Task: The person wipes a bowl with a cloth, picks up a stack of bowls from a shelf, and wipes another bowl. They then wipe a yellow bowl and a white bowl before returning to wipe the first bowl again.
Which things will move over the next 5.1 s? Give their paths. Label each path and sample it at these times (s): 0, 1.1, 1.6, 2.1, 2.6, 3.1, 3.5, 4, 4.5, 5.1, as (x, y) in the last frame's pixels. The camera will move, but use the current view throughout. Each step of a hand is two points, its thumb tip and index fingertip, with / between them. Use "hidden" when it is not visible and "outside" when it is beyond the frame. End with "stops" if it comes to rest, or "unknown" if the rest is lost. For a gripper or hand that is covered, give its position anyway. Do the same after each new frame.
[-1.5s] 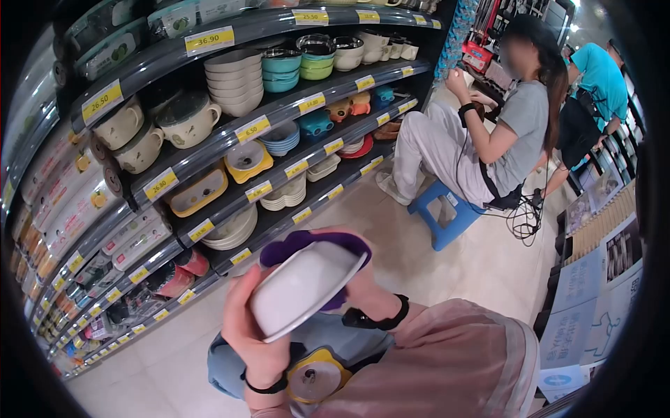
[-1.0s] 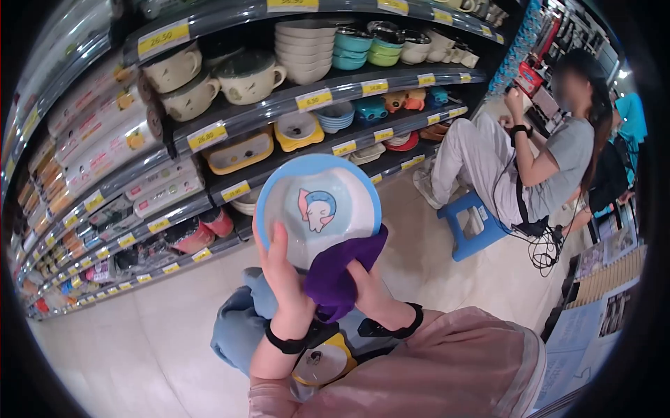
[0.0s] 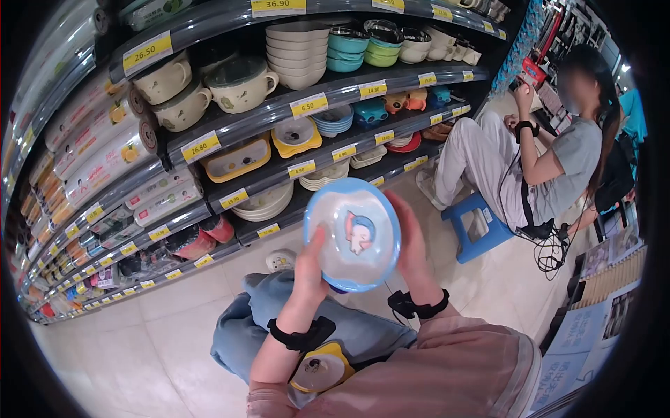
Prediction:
blue-rimmed elephant bowl: (352, 234) (344, 122) (322, 188) (333, 209) (118, 225) (78, 295) (112, 352) (202, 338) (240, 266) (263, 258)
purple cloth: (337, 288) (297, 221) (312, 255) (320, 271) (192, 299) (153, 378) (182, 415) (235, 400) (251, 327) (269, 320)
stack of blue-rimmed bowls: (334, 120) (334, 120) (334, 120) (334, 120) (332, 127) (361, 127) (372, 167) (352, 129) (337, 126) (335, 124)
left hand: (323, 227)/(335, 227) (283, 229)/(279, 197) (291, 230)/(294, 204) (311, 224)/(313, 219) (141, 273)/(162, 253) (108, 355)/(128, 343) (148, 391)/(161, 381) (223, 375)/(214, 361) (231, 294)/(235, 286) (253, 285)/(255, 278)
right hand: (402, 209)/(397, 192) (364, 124)/(360, 125) (358, 188)/(345, 170) (372, 183)/(358, 176) (337, 114)/(341, 117) (372, 132)/(372, 132) (391, 172)/(387, 168) (361, 135)/(360, 134) (340, 117)/(342, 120) (353, 118)/(361, 124)

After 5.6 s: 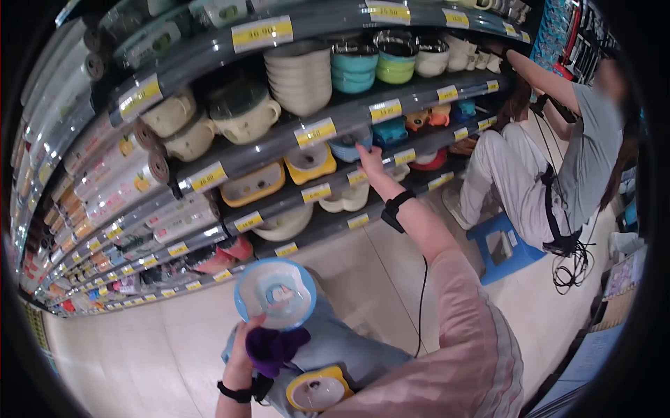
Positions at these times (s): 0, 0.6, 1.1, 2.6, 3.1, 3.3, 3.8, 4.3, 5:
blue-rimmed elephant bowl: (275, 294) (267, 295) (268, 316) (207, 367) (194, 372) (200, 371) (202, 376) outside (371, 181)
purple cloth: (274, 349) (265, 351) (273, 370) (234, 409) (228, 412) (233, 411) (237, 414) outside outside
stack of blue-rimmed bowls: (351, 145) (357, 145) (364, 210) (300, 333) (283, 377) stops
left hand: (261, 317)/(270, 309) (259, 322)/(260, 310) (261, 339)/(262, 326) (211, 390)/(216, 380) (199, 394)/(214, 387) (210, 396)/(213, 384) (212, 399)/(216, 388) outside (214, 411)/(221, 397)
right hand: (355, 147)/(370, 148) (370, 143)/(374, 142) (388, 215)/(380, 201) (322, 330)/(312, 304) (301, 369)/(284, 348) (297, 371)/(284, 347) (311, 364)/(300, 345) outside/(304, 398) (383, 191)/(383, 186)

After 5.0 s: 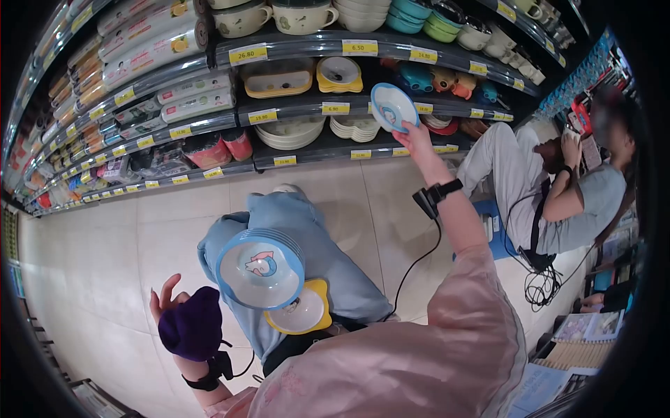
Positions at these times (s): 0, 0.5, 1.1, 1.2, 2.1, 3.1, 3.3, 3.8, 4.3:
blue-rimmed elephant bowl: (394, 108) (381, 77) stops
purple cloth: (192, 324) (187, 321) (236, 352) (241, 355) (293, 328) (355, 247) (306, 239) (243, 255) (256, 281)
stack of blue-rimmed bowls: (261, 269) (261, 269) (261, 269) (261, 269) (258, 272) (299, 319) stops
yellow-rimmed white bowl: (298, 310) (298, 310) (298, 310) (298, 310) (298, 310) (364, 272) (303, 240) (252, 243) (265, 248)
yellow-rimmed white bowl: hidden hidden hidden hidden hidden (362, 296) (294, 252) (246, 248) (260, 255)
left hand: (172, 298)/(184, 283) (151, 298)/(169, 286) (209, 319)/(221, 313) (218, 325)/(229, 321) (231, 296)/(223, 275) (277, 320)/(267, 303) (258, 303)/(246, 276) (217, 255)/(237, 237) (216, 246)/(242, 233)
right hand: (402, 120)/(402, 118) (382, 82)/(383, 86) (323, 274)/(321, 268) (321, 283)/(321, 276) (309, 334)/(289, 314) (388, 307)/(366, 266) (312, 271)/(306, 241) (266, 268)/(233, 262) (276, 303)/(260, 285)

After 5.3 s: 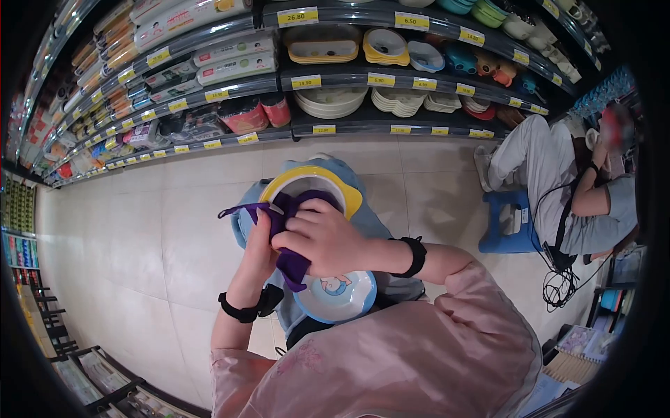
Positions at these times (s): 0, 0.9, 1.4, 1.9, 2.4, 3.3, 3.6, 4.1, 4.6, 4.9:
purple cloth: (291, 232) (369, 176) (349, 137) (357, 166) (394, 170) (392, 196) (397, 161) (380, 197) (343, 187) (320, 215)
yellow-rimmed white bowl: (308, 204) (276, 187) (311, 198) (390, 233) (459, 232) (384, 166) (354, 181) (329, 221) (297, 210) (306, 203)
yellow-rimmed white bowl: (305, 209) (274, 192) (307, 203) (311, 230) (251, 244) (265, 247) (279, 256) (273, 273) (281, 274) (282, 268)
left hand: (259, 210)/(282, 196) (225, 206)/(250, 176) (247, 193)/(292, 176) (293, 256)/(297, 182) (258, 263)/(250, 238) (237, 234)/(253, 205) (246, 232)/(267, 204) (250, 253)/(293, 220) (252, 261)/(274, 244) (271, 267)/(275, 250)
right hand: (300, 256)/(282, 242) (359, 174)/(367, 154) (340, 181)/(352, 148) (386, 194)/(396, 156) (452, 184)/(446, 165) (417, 164)/(422, 142) (382, 189)/(387, 177) (382, 252)/(378, 212) (357, 239)/(322, 201) (337, 238)/(301, 204)

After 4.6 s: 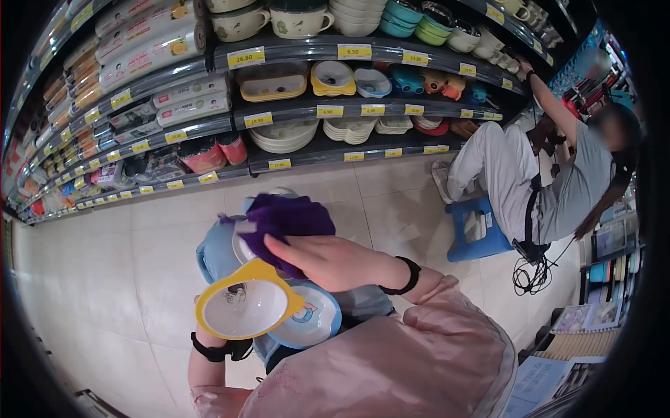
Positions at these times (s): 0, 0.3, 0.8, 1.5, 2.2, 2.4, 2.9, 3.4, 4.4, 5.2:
purple cloth: (288, 222) (273, 249) (287, 217) (286, 211) (321, 237) (322, 216) (336, 210) (339, 108) (334, 151) (263, 201)
yellow-rimmed white bowl: (254, 246) (263, 238) (270, 241) (271, 242) (279, 216) (276, 205) (293, 166) (337, 74) stops
yellow-rimmed white bowl: (247, 305) (248, 300) (244, 295) (242, 293) (228, 258) (227, 257) (226, 247) (201, 253) (217, 236) (250, 225)
left hand: (218, 295)/(237, 279) (237, 299)/(238, 284) (228, 283)/(244, 267) (228, 283)/(234, 263) (230, 285)/(226, 266) (230, 284)/(227, 266) (228, 275)/(227, 259) (195, 252)/(207, 240) (188, 233)/(210, 222) (222, 207)/(248, 200)
right hand: (307, 267)/(269, 237) (291, 268)/(254, 240) (282, 221)/(275, 189) (285, 228)/(286, 220) (314, 240)/(320, 222) (305, 229)/(318, 210) (319, 178)/(321, 173) (349, 82)/(337, 86) (341, 130)/(330, 127) (261, 263)/(239, 225)

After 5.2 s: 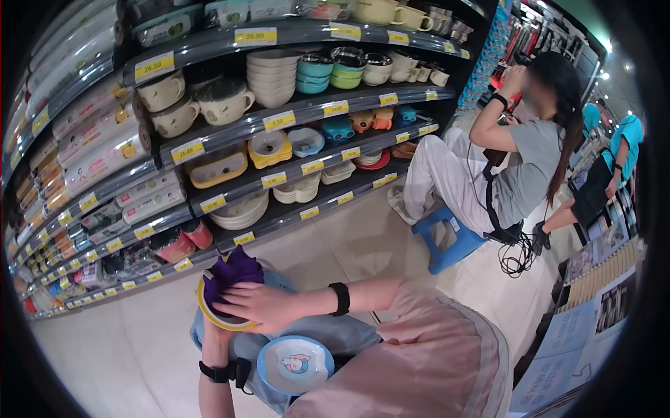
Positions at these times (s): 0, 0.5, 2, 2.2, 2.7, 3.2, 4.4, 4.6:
purple cloth: (232, 278) (235, 276) (235, 272) (237, 275) (263, 269) (227, 255) (229, 284) (251, 267)
yellow-rimmed white bowl: (230, 301) (234, 299) (224, 290) (224, 290) (199, 314) (223, 318) (213, 307) (215, 306)
left hand: (202, 291)/(222, 279) (205, 284)/(227, 273) (252, 317)/(202, 278) (255, 317)/(201, 285) (174, 309)/(190, 290) (198, 315)/(208, 293) (202, 314)/(187, 293) (194, 312)/(174, 290)
right hand: (247, 330)/(218, 303) (263, 322)/(257, 301) (238, 298)/(221, 284) (242, 301)/(219, 280) (263, 288)/(255, 272) (228, 303)/(220, 278) (236, 314)/(227, 284) (252, 322)/(229, 283)

